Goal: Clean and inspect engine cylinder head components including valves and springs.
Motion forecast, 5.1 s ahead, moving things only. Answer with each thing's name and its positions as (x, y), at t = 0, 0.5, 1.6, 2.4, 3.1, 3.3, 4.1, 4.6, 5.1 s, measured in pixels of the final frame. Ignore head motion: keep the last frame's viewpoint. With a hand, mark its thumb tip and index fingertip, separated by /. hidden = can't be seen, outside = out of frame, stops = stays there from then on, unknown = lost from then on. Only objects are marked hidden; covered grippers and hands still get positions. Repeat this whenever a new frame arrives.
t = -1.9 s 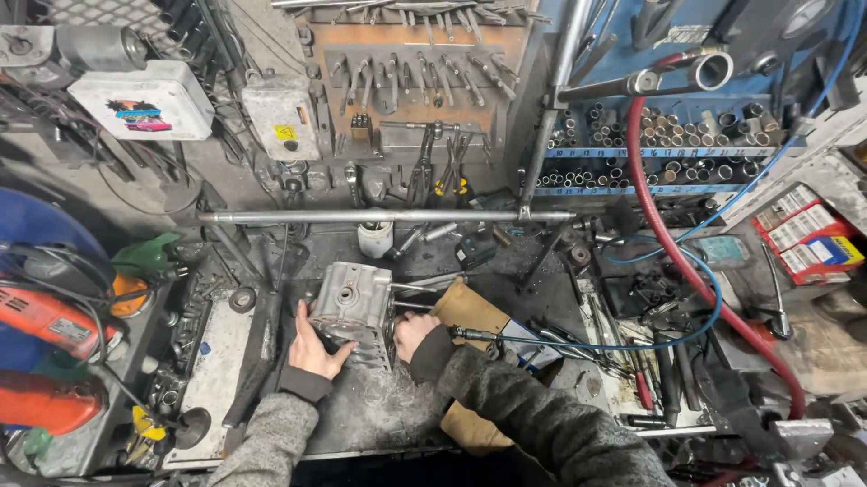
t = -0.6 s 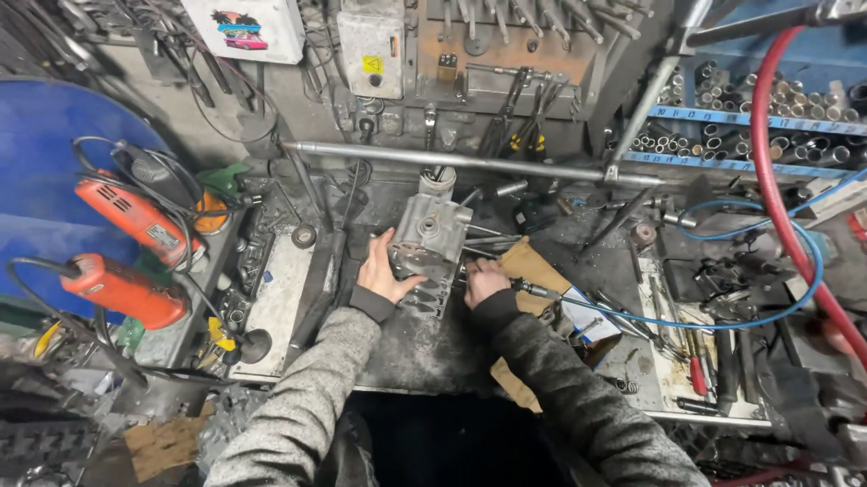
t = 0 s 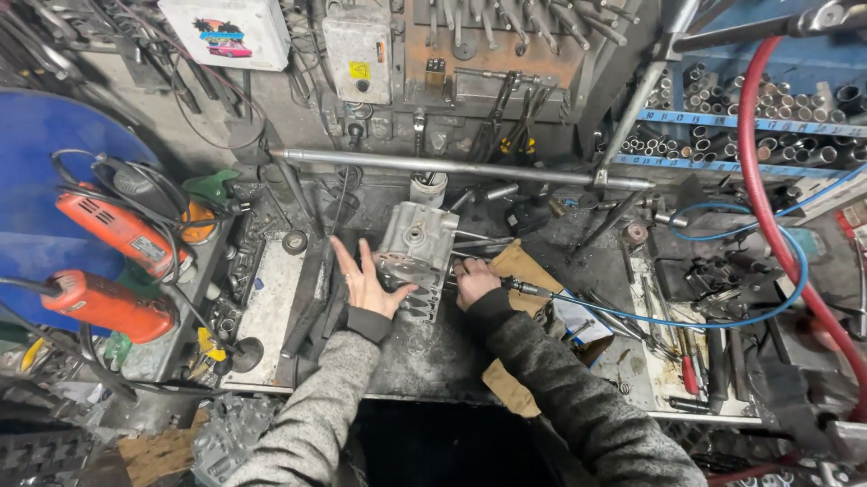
air blow gun with blue hose: (490, 280) (486, 277) (520, 357) stops
left hand: (415, 287)/(364, 238) (411, 283)/(357, 242) (411, 303)/(359, 270) (514, 343)/(521, 331) (409, 314)/(393, 304) (404, 327)/(388, 315) (422, 326)/(381, 305) (399, 318)/(372, 295) (410, 322)/(378, 297)
right hand: (462, 283)/(456, 261) (453, 290)/(453, 274) (456, 312)/(455, 296) (499, 382)/(490, 371) (462, 290)/(455, 255) (444, 281)/(440, 254) (473, 273)/(470, 247) (478, 236)/(461, 237) (465, 262)/(441, 274)

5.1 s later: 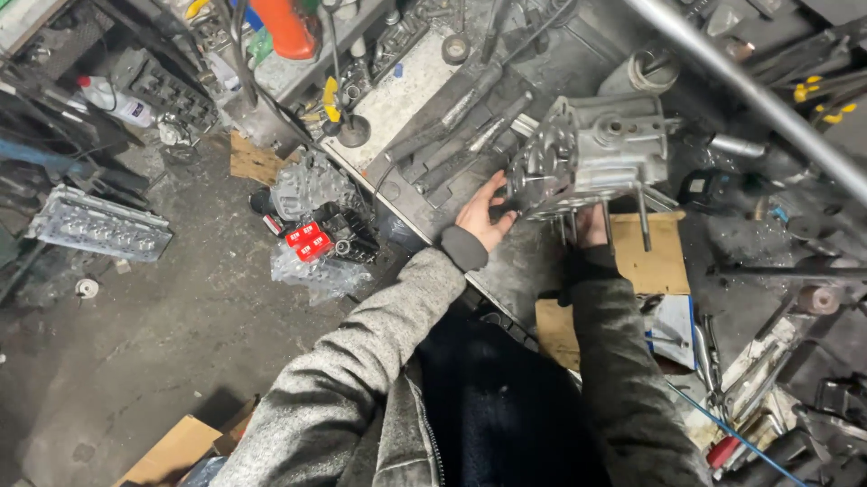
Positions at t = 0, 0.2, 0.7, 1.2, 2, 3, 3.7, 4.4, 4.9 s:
aluminium engine cylinder head: (585, 160) (571, 158) (552, 152) (558, 150) (617, 162) (601, 148) (588, 142) (581, 138) (576, 137)
air blow gun with blue hose: (580, 322) (580, 322) (580, 322) hidden hidden hidden hidden (588, 302) (624, 227)
left hand: (511, 216)/(499, 170) (500, 229)/(492, 190) (514, 242)/(504, 193) (524, 261)/(500, 200) (467, 201)/(459, 183) (494, 192)/(498, 156) (549, 152)/(557, 90) (555, 130)/(645, 123) (560, 140)/(644, 110)
right hand: (603, 196)/(568, 189) (578, 208)/(564, 199) (552, 215)/(553, 202) (564, 197)/(546, 185) (566, 245)/(568, 234) (559, 226)/(547, 233) (562, 246)/(559, 241) (584, 312)/(600, 302) (618, 227)/(632, 240)

